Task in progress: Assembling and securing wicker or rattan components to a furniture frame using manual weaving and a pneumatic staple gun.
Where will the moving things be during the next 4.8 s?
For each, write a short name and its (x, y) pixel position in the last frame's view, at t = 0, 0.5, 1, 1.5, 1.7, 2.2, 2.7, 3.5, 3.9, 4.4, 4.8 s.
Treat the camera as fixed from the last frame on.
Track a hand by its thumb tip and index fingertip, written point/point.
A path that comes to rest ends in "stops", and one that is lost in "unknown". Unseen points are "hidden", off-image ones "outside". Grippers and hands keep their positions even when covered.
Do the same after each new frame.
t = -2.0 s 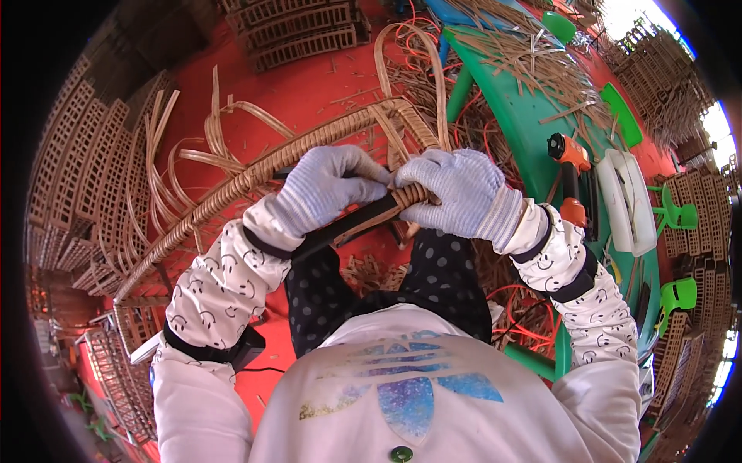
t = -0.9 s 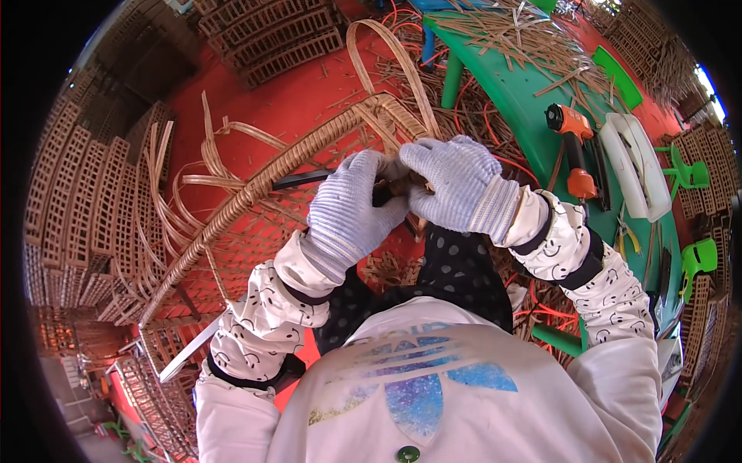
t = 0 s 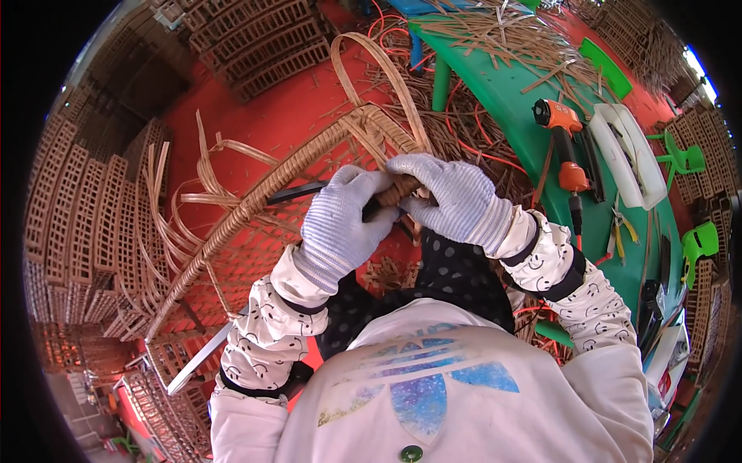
wicker-covered metal furniture frame: (257, 212) (274, 203) (326, 176) (282, 202) (278, 194) (272, 199) (274, 196) (273, 194) (271, 189) (264, 200) (263, 200)
long looped wicker strip: (380, 56) (396, 70) (403, 88) (403, 88) (403, 88) (404, 83) stops
metal weaving blade with red cord: (614, 222) (614, 222) (614, 222) (621, 227) (617, 225) (421, 253) (419, 252) (413, 249) (415, 246) (422, 246) (421, 242)
left hand: (393, 215)/(386, 181) (375, 218)/(374, 198) (362, 220)/(368, 208) (373, 231)/(376, 210) (382, 224)/(373, 203) (386, 213)/(376, 187) (386, 216)/(382, 181) (387, 214)/(383, 181) (386, 212)/(383, 179) (381, 218)/(379, 186) (373, 213)/(379, 196)
right hand: (411, 204)/(399, 165) (441, 221)/(440, 186) (622, 236)/(632, 231) (614, 229)/(617, 226) (620, 223)/(615, 214) (435, 275)/(416, 272) (425, 278)/(408, 276) (419, 274)/(400, 283) (422, 269)/(404, 273) (432, 268)/(418, 279) (431, 266)/(417, 275)

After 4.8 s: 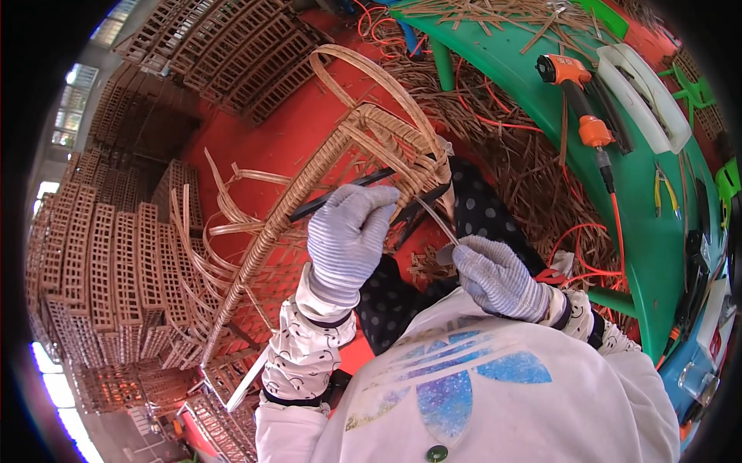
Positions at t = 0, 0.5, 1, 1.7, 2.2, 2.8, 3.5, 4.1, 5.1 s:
wicker-covered metal furniture frame: (278, 220) (279, 216) (279, 217) (281, 218) (282, 214) (282, 217) (280, 221) (274, 231) (273, 237)
long looped wicker strip: (377, 73) (375, 73) (377, 73) (378, 73) (375, 75) (376, 73) (378, 74) (354, 49) (333, 47)
metal weaving blade with red cord: (445, 229) (443, 226) (444, 226) (446, 228) (445, 228) (445, 227) (448, 228) (403, 134) (396, 125)
left hand: (388, 211)/(390, 192) (394, 214)/(367, 170) (381, 209)/(376, 201) (408, 216)/(387, 188) (407, 204)/(386, 185) (401, 208)/(394, 189) (403, 221)/(393, 191) (400, 216)/(391, 183) (406, 202)/(393, 177)
right hand: (457, 253)/(446, 264) (455, 251)/(444, 265) (456, 250)/(443, 261) (457, 250)/(445, 259) (453, 251)/(444, 261) (453, 253)/(445, 258) (461, 253)/(459, 239) (399, 174)/(421, 186) (390, 167)/(409, 176)

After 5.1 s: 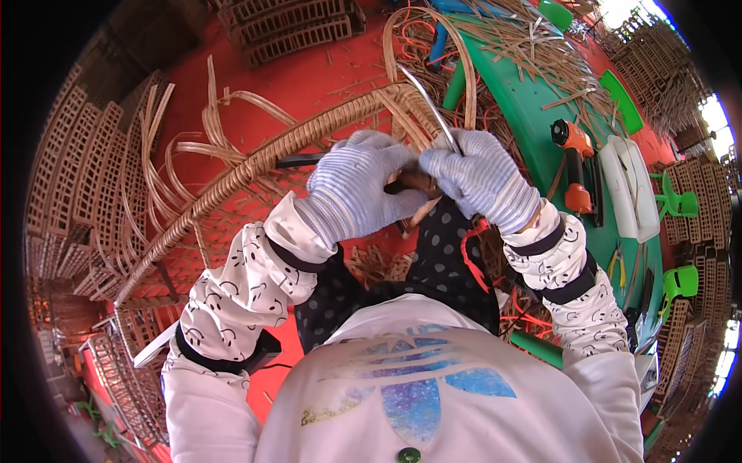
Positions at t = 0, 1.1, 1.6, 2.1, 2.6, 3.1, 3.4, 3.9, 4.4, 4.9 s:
wicker-covered metal furniture frame: (257, 176) (263, 178) (264, 176) (265, 175) (260, 168) (264, 166) (265, 165) (267, 164) (270, 176) (257, 180)
long looped wicker strip: (443, 21) (442, 23) (453, 24) (449, 23) (441, 19) (449, 27) (449, 31) (458, 36) (444, 43) (428, 37)
metal weaving blade with red cord: (438, 118) (439, 114) (427, 147) (428, 129) (429, 128) (441, 129) (450, 132) (451, 128) (432, 150) (398, 153)
left hand: (415, 193)/(410, 165) (421, 202)/(418, 169) (408, 201)/(414, 168) (408, 197)/(414, 167) (386, 158)/(388, 149) (405, 145)/(404, 145) (401, 161)/(393, 165) (397, 131)/(396, 145) (440, 233)/(436, 216) (414, 196)/(398, 173)
right hand: (422, 153)/(430, 170) (419, 136)/(426, 151) (424, 166)/(430, 141) (421, 165)/(440, 151) (416, 167)/(431, 144) (415, 168)/(428, 145) (415, 168)/(427, 148) (413, 163)/(434, 150) (413, 193)/(429, 157) (416, 188)/(426, 153)

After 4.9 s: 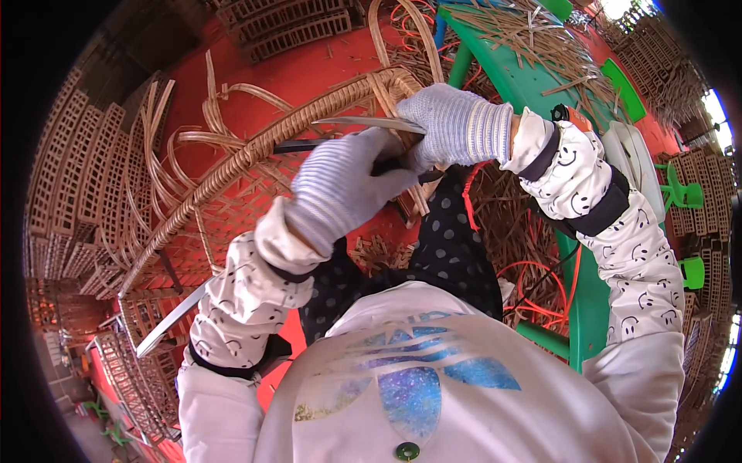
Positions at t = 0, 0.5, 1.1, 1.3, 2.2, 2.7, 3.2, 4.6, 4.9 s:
wicker-covered metal furniture frame: (255, 164) (265, 156) (273, 152) (271, 154) (272, 146) (270, 147) (267, 148) (261, 157) (260, 160)
long looped wicker strip: (417, 21) (422, 20) (440, 27) (441, 31) (442, 44) (445, 41) (447, 32) (444, 21) (443, 16)
metal weaving blade with red cord: (383, 123) (389, 90) (626, 196) (622, 241) (625, 252) stops
left hand: (409, 175)/(393, 154) (416, 167)/(399, 134) (410, 177)/(417, 144) (410, 177)/(413, 145) (405, 189)/(416, 147) (410, 177)/(415, 148) (406, 178)/(420, 145) (397, 151)/(402, 163) (399, 155)/(398, 153)
right hand: (413, 169)/(422, 135) (397, 141)/(420, 125) (608, 195)/(615, 197) (616, 228)/(627, 223) (427, 182)/(431, 171) (425, 177)/(421, 172) (419, 167)/(416, 166) (429, 155)/(432, 126) (409, 145)/(426, 135)

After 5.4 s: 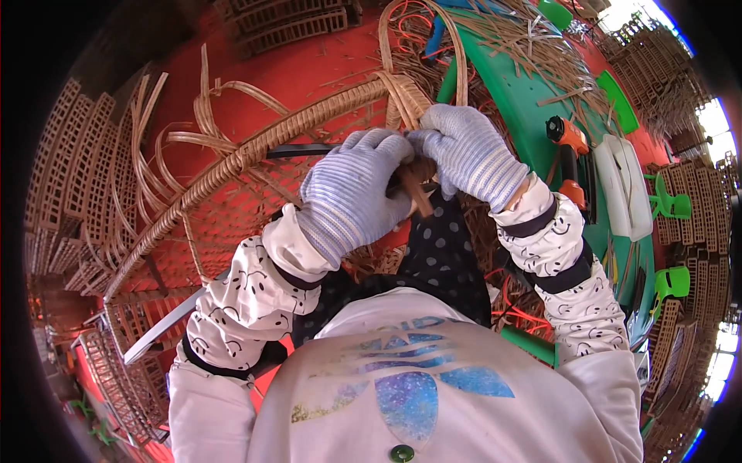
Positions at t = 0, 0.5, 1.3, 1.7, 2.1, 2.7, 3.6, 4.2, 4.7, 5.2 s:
wicker-covered metal furniture frame: (250, 164) (250, 162) (243, 164) (244, 164) (251, 160) (252, 163) (257, 175) (250, 181) (250, 160) (251, 161)
long looped wicker strip: (444, 16) (439, 13) (424, 4) (416, 3) (416, 5) (428, 5) (408, 12) (379, 24) (366, 26) (381, 23)
left hand: (404, 184)/(402, 151) (393, 173)/(394, 163) (403, 144)/(403, 142) (413, 176)/(403, 152) (423, 171)/(416, 160) (409, 164)/(406, 149) (418, 236)/(438, 215) (425, 245)/(433, 226) (404, 177)/(414, 159) (408, 179)/(411, 163)
right hand: (408, 137)/(421, 143) (402, 138)/(424, 147) (406, 138)/(422, 148) (399, 130)/(418, 131) (403, 109)/(415, 102) (426, 181)/(423, 134) (433, 183)/(402, 164) (417, 192)/(406, 157) (414, 170)/(405, 157) (414, 182)/(404, 155)

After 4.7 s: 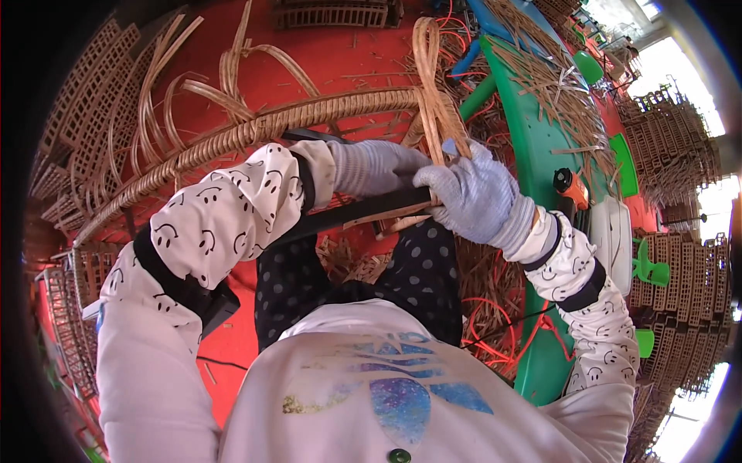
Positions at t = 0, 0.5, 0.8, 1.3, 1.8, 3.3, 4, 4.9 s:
wicker-covered metal furniture frame: (264, 133) (264, 135) (258, 129) (266, 132) (267, 141) (258, 143) (265, 139) (280, 140)
long looped wicker strip: (427, 32) (441, 34) (440, 34) (445, 35) (455, 42) (409, 40) (414, 31) (424, 29)
left hand: (417, 194)/(430, 178) (417, 196)/(422, 180) (423, 173)/(413, 169) (425, 110)/(436, 134) (468, 185)/(445, 213) (400, 210)/(397, 202) (411, 189)/(408, 188) (411, 240)/(415, 221)
right hand: (431, 191)/(426, 175) (427, 202)/(428, 174) (433, 202)/(430, 166) (437, 203)/(435, 132) (425, 211)/(415, 166) (432, 210)/(421, 181) (427, 213)/(429, 172) (419, 217)/(420, 184)

